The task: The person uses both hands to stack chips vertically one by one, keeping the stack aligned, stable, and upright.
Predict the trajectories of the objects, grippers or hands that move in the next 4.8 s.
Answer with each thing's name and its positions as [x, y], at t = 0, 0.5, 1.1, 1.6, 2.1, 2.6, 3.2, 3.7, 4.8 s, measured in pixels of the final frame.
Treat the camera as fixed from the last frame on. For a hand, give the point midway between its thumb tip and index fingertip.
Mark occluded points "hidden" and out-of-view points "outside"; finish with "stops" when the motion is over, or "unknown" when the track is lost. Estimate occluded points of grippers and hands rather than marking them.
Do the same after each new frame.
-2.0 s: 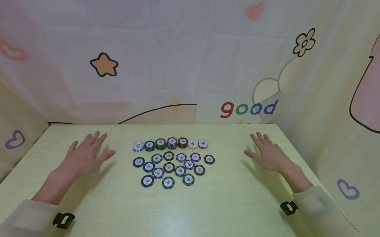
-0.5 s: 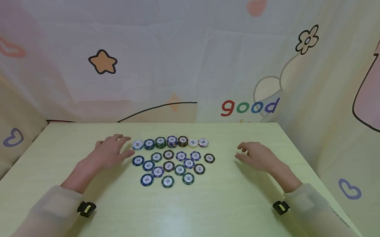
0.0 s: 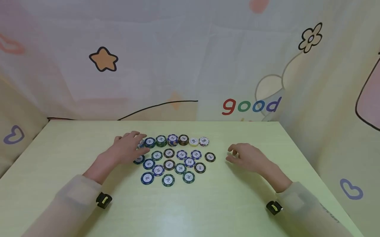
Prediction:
brown poker chip: [210, 157] [210, 157] [210, 157] [210, 157] [210, 157] [210, 157] [201, 149] [192, 143] [185, 138]
left hand: [151, 140] [162, 138] [173, 137] [180, 137] [181, 139] stops
right hand: [227, 153] [216, 156] [211, 157] [211, 157] [210, 157] [211, 157] [201, 148] [193, 143] [186, 138]

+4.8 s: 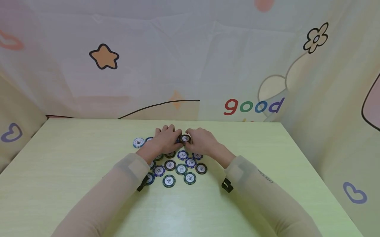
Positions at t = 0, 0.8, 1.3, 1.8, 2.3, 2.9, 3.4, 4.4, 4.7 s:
brown poker chip: [201, 169] [201, 169] [201, 169] [201, 169] [201, 168] [201, 168] [201, 161] [191, 140] [188, 139]
right hand: [188, 138] [189, 139] [193, 146] [199, 161] [202, 167] [202, 166] [202, 160] [193, 141] [191, 141]

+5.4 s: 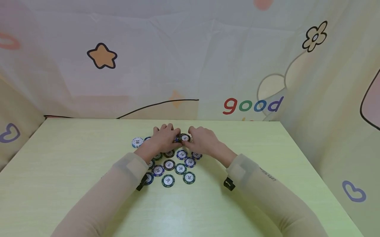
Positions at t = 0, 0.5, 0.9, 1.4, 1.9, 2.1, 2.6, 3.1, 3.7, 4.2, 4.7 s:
purple poker chip: [197, 155] [197, 155] [197, 155] [197, 155] [197, 155] [197, 155] [197, 155] [196, 154] [197, 154] [190, 151] [181, 146]
left hand: [182, 140] [182, 140] [182, 140] [182, 140] [181, 139] [179, 138] [177, 139] [172, 139] stops
right hand: [188, 138] [189, 139] [188, 138] [189, 138] [194, 143] [196, 147] [197, 153] [198, 154] [198, 153] [192, 149] [183, 144]

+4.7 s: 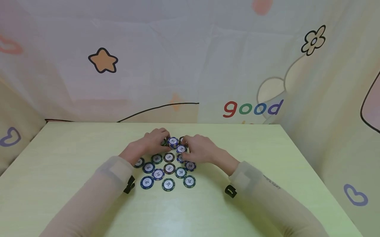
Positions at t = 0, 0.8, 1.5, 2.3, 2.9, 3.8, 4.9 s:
purple poker chip: [181, 149] [174, 143] [174, 143] stops
left hand: [172, 143] [172, 143] [172, 143] [172, 143] [172, 143] [168, 141] [162, 143]
right hand: [184, 147] [178, 144] [179, 143] [177, 141] [181, 143] [191, 175] [191, 178]

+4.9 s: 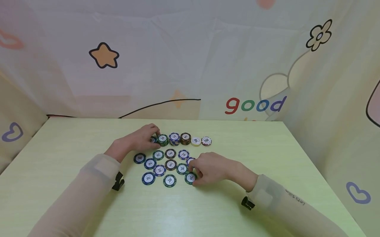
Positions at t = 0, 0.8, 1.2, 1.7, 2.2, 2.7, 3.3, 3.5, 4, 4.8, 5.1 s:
green poker chip: [191, 178] [189, 172] [182, 166] [173, 154] [169, 147] [164, 143] [163, 140] [163, 140] stops
right hand: [193, 175] [191, 169] [185, 163] [177, 152] [173, 146] [169, 143] [169, 142] [169, 142] [169, 140] [171, 142] [176, 148]

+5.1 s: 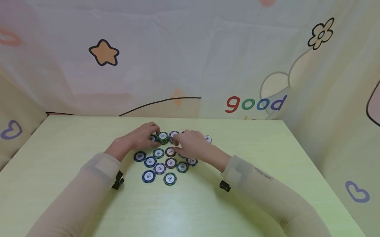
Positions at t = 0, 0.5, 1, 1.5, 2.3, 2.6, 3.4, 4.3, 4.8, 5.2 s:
green poker chip: [182, 167] [182, 167] [182, 167] [182, 167] [178, 157] [173, 150] [164, 141] [163, 138] [163, 136] [163, 135]
right hand: [177, 147] [182, 161] [185, 165] [185, 165] [180, 155] [176, 149] [170, 141] [171, 140] stops

